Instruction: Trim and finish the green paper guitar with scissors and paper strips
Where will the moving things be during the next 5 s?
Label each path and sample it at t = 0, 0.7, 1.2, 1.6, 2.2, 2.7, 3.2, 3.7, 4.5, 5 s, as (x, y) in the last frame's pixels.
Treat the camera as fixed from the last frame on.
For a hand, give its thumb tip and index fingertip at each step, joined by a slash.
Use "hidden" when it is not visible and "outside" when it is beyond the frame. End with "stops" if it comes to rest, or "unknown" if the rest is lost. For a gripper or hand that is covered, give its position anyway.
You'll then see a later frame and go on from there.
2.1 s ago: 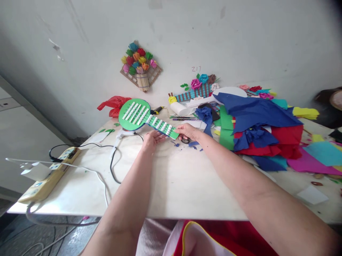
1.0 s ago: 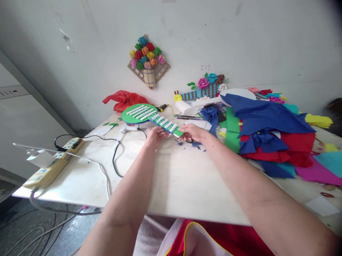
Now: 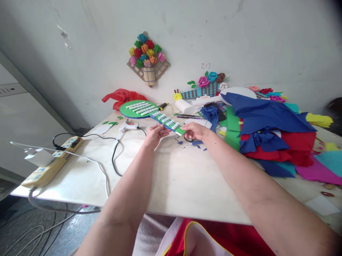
green paper guitar: (150, 114) (151, 114) (149, 116) (148, 116) (148, 119) (147, 115) (147, 114) (148, 117) (153, 119) (158, 121)
left hand: (164, 125)/(163, 127) (165, 125)/(164, 127) (161, 124)/(162, 127) (156, 126)/(159, 126) (154, 126)/(156, 126) (155, 123)/(157, 123) (154, 123)/(158, 123) (155, 123)/(159, 125) (163, 124)/(164, 128) (169, 127)/(167, 130)

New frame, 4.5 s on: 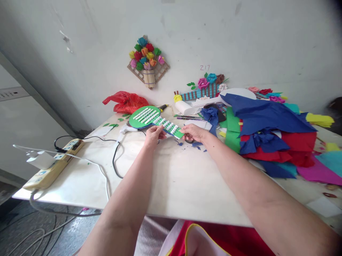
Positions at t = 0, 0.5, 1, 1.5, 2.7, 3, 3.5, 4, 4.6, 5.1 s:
green paper guitar: (153, 121) (158, 122) (158, 122) (158, 122) (158, 122) (158, 122) (157, 121) (156, 121) (156, 119) (144, 118)
white hot glue gun: (127, 129) (127, 129) (127, 129) (127, 129) (127, 129) (127, 129) (123, 131) (119, 134) (115, 133) (115, 133)
left hand: (163, 126)/(164, 129) (169, 128)/(167, 131) (171, 129)/(167, 134) (170, 127)/(165, 132) (138, 131)/(135, 131) (138, 130)/(131, 125) (140, 129)/(138, 128) (136, 130)/(133, 130) (153, 123)/(154, 125) (144, 125)/(150, 121)
right hand: (178, 132)/(181, 134) (180, 130)/(184, 132) (170, 129)/(172, 130) (172, 126)/(170, 128) (181, 127)/(179, 128) (179, 128)/(178, 125) (171, 140)/(174, 126) (173, 136)/(173, 125) (174, 134)/(174, 122) (168, 137)/(168, 123)

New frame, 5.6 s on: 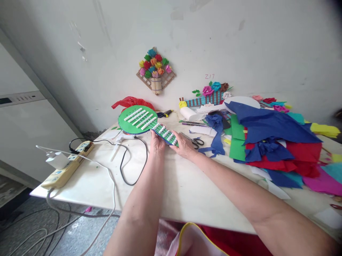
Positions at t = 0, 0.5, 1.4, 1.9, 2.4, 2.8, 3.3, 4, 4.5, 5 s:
green paper guitar: (148, 124) (149, 125) (150, 124) (149, 125) (149, 127) (149, 127) (149, 125) (155, 123) (162, 122) (170, 125)
black-handled scissors: (197, 142) (197, 142) (191, 140) (195, 133) (191, 130) (184, 132) (180, 130) (189, 132) stops
left hand: (152, 128)/(159, 124) (150, 129)/(157, 123) (150, 127)/(160, 125) (151, 127)/(160, 126) (151, 127)/(158, 127) (153, 127)/(156, 127) (156, 125)/(159, 126) (157, 124)/(165, 123) (163, 123)/(170, 126) (179, 138)/(180, 141)
right hand: (172, 146)/(172, 131) (180, 134)/(178, 138) (196, 144)/(192, 139) (198, 137)/(195, 136) (188, 136)/(190, 130) (181, 140)/(182, 133) (177, 138)/(176, 130) (180, 136)/(181, 135) (179, 134)/(180, 130) (182, 137)/(182, 131)

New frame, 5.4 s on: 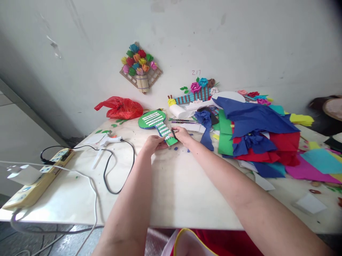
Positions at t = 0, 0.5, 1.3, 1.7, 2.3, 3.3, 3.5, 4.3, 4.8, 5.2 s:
green paper guitar: (157, 124) (157, 123) (156, 123) (153, 122) (155, 121) (155, 122) (155, 122) (153, 122) (139, 123) (131, 123)
black-handled scissors: (172, 129) (171, 128) (176, 122) (181, 133) (183, 135) (185, 133) (185, 128) (179, 125) (175, 126) (171, 130)
left hand: (166, 137)/(165, 140) (165, 140)/(166, 139) (164, 138)/(164, 135) (162, 136)/(163, 133) (165, 135)/(167, 132) (165, 135)/(167, 132) (166, 134)/(167, 131) (158, 127)/(162, 129) (142, 126)/(155, 121) (135, 127)/(149, 124)
right hand: (169, 135)/(169, 129) (169, 134)/(169, 129) (175, 127)/(176, 125) (174, 134)/(179, 136) (182, 134)/(183, 140) (182, 132)/(183, 139) (179, 132)/(182, 132) (174, 129)/(176, 125) (171, 131)/(173, 127) (167, 134)/(170, 131)

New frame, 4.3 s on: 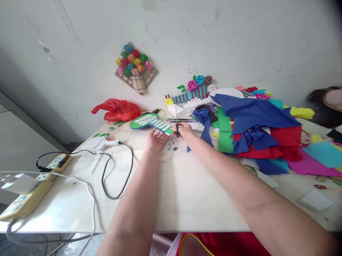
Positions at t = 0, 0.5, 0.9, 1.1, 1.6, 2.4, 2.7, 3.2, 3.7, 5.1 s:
green paper guitar: (151, 123) (136, 125) (128, 125) (121, 125) (112, 128) (112, 127) (113, 126) (113, 127) (113, 127) (116, 127)
black-handled scissors: (177, 124) (173, 126) (169, 130) (167, 130) (166, 141) stops
left hand: (156, 128)/(160, 130) (140, 127)/(153, 122) (132, 129)/(147, 125) (129, 130)/(143, 126) (123, 131)/(136, 127) stops
right hand: (172, 129)/(174, 125) (170, 131)/(171, 127) (165, 134)/(168, 131) (165, 137)/(168, 131) (166, 149)/(166, 139) (167, 149)/(168, 144) (166, 149)/(167, 145) (165, 148)/(165, 141) (166, 146)/(165, 140) (165, 148)/(162, 140)

